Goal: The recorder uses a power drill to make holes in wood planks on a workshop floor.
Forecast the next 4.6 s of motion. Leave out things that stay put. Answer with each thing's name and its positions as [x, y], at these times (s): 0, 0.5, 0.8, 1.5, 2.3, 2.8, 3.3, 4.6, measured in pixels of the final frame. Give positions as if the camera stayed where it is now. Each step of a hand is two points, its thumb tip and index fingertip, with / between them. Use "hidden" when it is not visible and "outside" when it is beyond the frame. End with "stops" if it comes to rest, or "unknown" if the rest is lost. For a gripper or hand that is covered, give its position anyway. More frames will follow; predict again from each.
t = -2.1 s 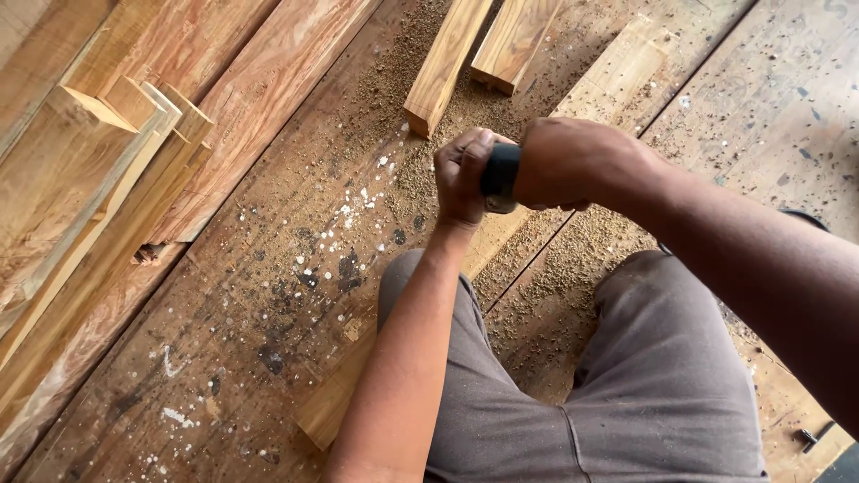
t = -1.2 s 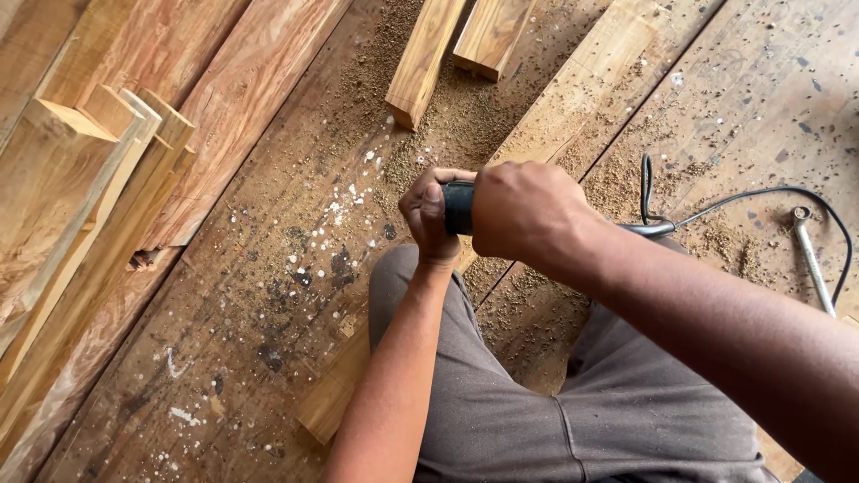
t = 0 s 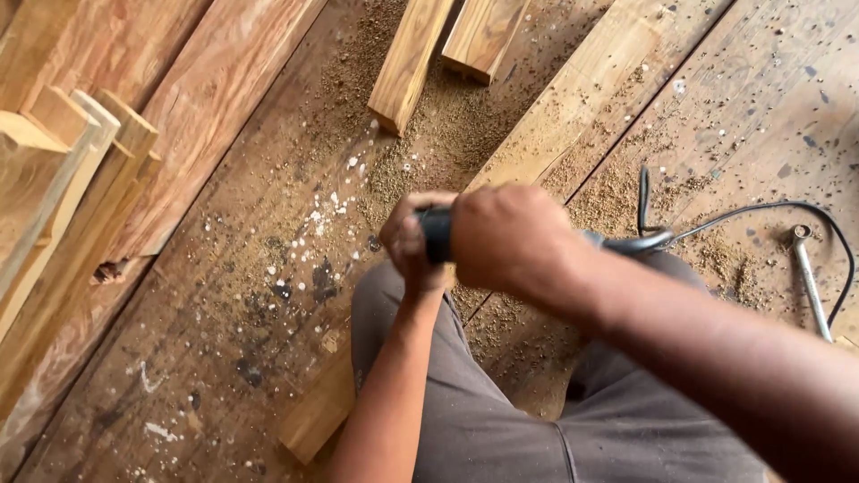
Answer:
dark teal corded power drill: [454, 236] [517, 192] [458, 211] [456, 224] [523, 226] [519, 224] [493, 238] [480, 243]
left hand: [435, 211]/[467, 205] [482, 162]/[497, 171] [413, 196]/[460, 181] [414, 212]/[457, 195] [469, 194]/[484, 210] [471, 191]/[481, 212] [449, 230]/[487, 213] [446, 218]/[476, 214]
right hand: [485, 252]/[491, 235] [530, 225]/[535, 216] [489, 234]/[497, 213] [478, 256]/[492, 234] [486, 263]/[533, 256] [487, 256]/[531, 254] [513, 280]/[526, 250] [512, 265]/[513, 241]

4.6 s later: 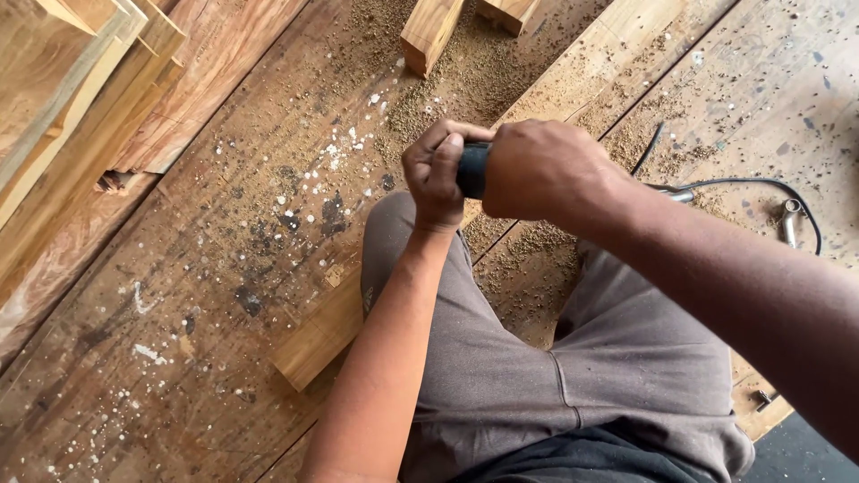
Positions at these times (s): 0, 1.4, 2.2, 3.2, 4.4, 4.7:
dark teal corded power drill: [483, 172] [525, 134] [563, 133] outside [515, 111] [513, 115]
left hand: [454, 139]/[482, 140] [505, 89]/[521, 107] [544, 80]/[544, 109] [484, 187]/[445, 207] [510, 161]/[481, 76] [509, 163]/[479, 84]
right hand: [512, 197]/[514, 177] [544, 167]/[556, 162] [565, 164]/[570, 160] [758, 58]/[739, 74] [481, 152]/[516, 129] [479, 153]/[514, 129]

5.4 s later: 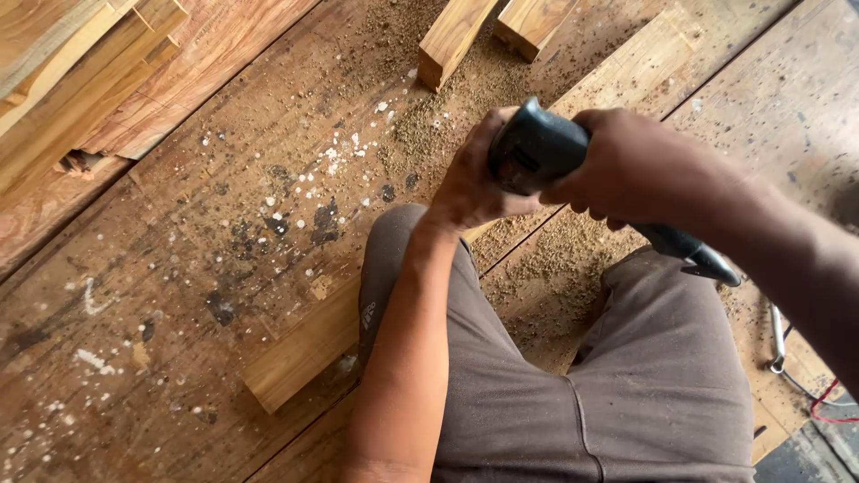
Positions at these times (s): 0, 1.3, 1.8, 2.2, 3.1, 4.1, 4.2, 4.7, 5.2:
dark teal corded power drill: [556, 149] [513, 188] [526, 193] [506, 189] [502, 188] [516, 183] [512, 179] [514, 177] [520, 176]
left hand: [545, 200]/[532, 118] [495, 156]/[514, 165] [508, 159]/[523, 165] [489, 158]/[508, 165] [485, 161]/[505, 165] [500, 147]/[515, 157] [496, 148]/[511, 158] [499, 143]/[514, 154] [502, 144]/[510, 157]
right hand: [544, 198]/[560, 165] [538, 230]/[541, 210] [551, 228]/[552, 212] [532, 220]/[533, 197] [533, 215]/[530, 194] [539, 210]/[542, 193] [538, 208]/[537, 187] [538, 207]/[538, 192] [537, 211]/[543, 197]

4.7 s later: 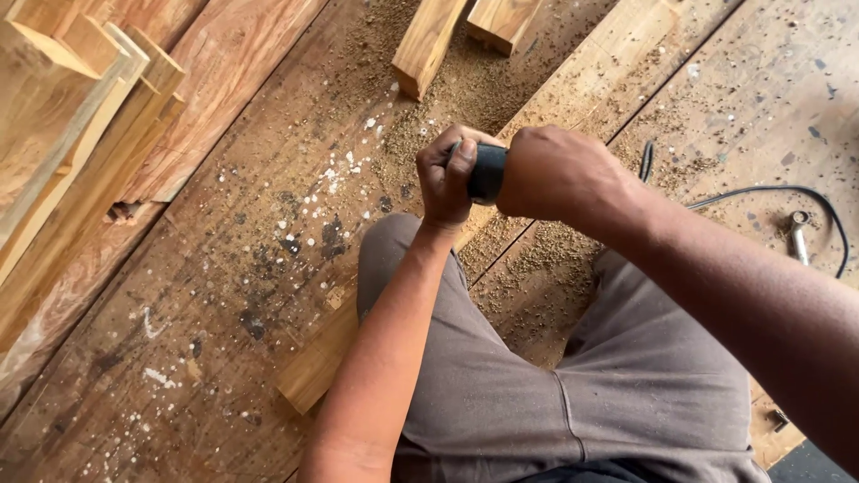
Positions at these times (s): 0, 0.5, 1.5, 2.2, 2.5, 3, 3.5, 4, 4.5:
dark teal corded power drill: [494, 174] [503, 172] [561, 140] [549, 173] [542, 191] [489, 173] [494, 175] [484, 182] [451, 194]
left hand: [467, 144]/[492, 151] [475, 143]/[492, 153] [428, 196]/[397, 196] [565, 207]/[515, 125] [536, 236]/[490, 135] [493, 211]/[463, 145] [497, 213]/[461, 144] [482, 234]/[465, 148] [435, 153]/[464, 158]
right hand: [523, 202]/[524, 185] [524, 205]/[532, 190] [593, 172]/[592, 156] unknown

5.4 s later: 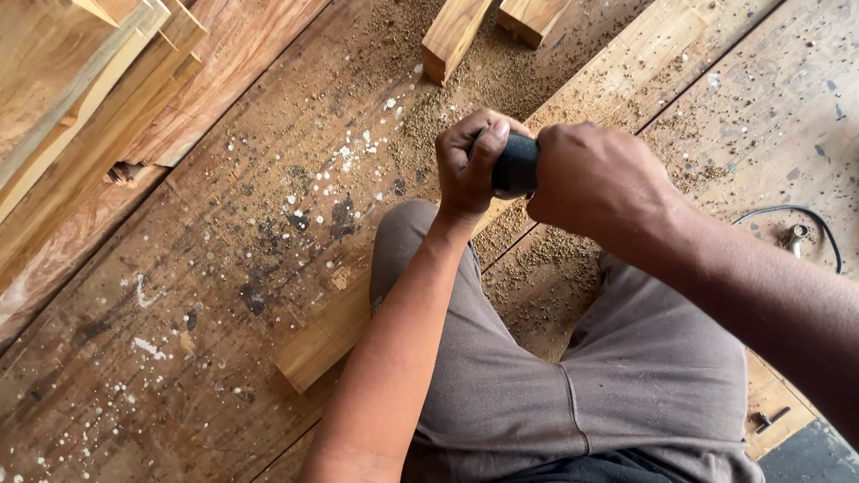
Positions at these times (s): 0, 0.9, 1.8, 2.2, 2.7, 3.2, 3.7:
dark teal corded power drill: [521, 166] [516, 166] [517, 165] [515, 167] [522, 163] [521, 162] [535, 145]
left hand: [498, 126]/[517, 141] [492, 131]/[514, 140] [494, 130]/[514, 142] [491, 132]/[512, 144] [498, 135]/[517, 140] [494, 135]/[515, 139] [508, 112]/[518, 124]
right hand: [558, 199]/[559, 170] [554, 191]/[554, 169] [553, 192]/[552, 170] [554, 192]/[550, 170] [561, 188]/[552, 166] [557, 182]/[556, 162] [567, 171]/[565, 153]

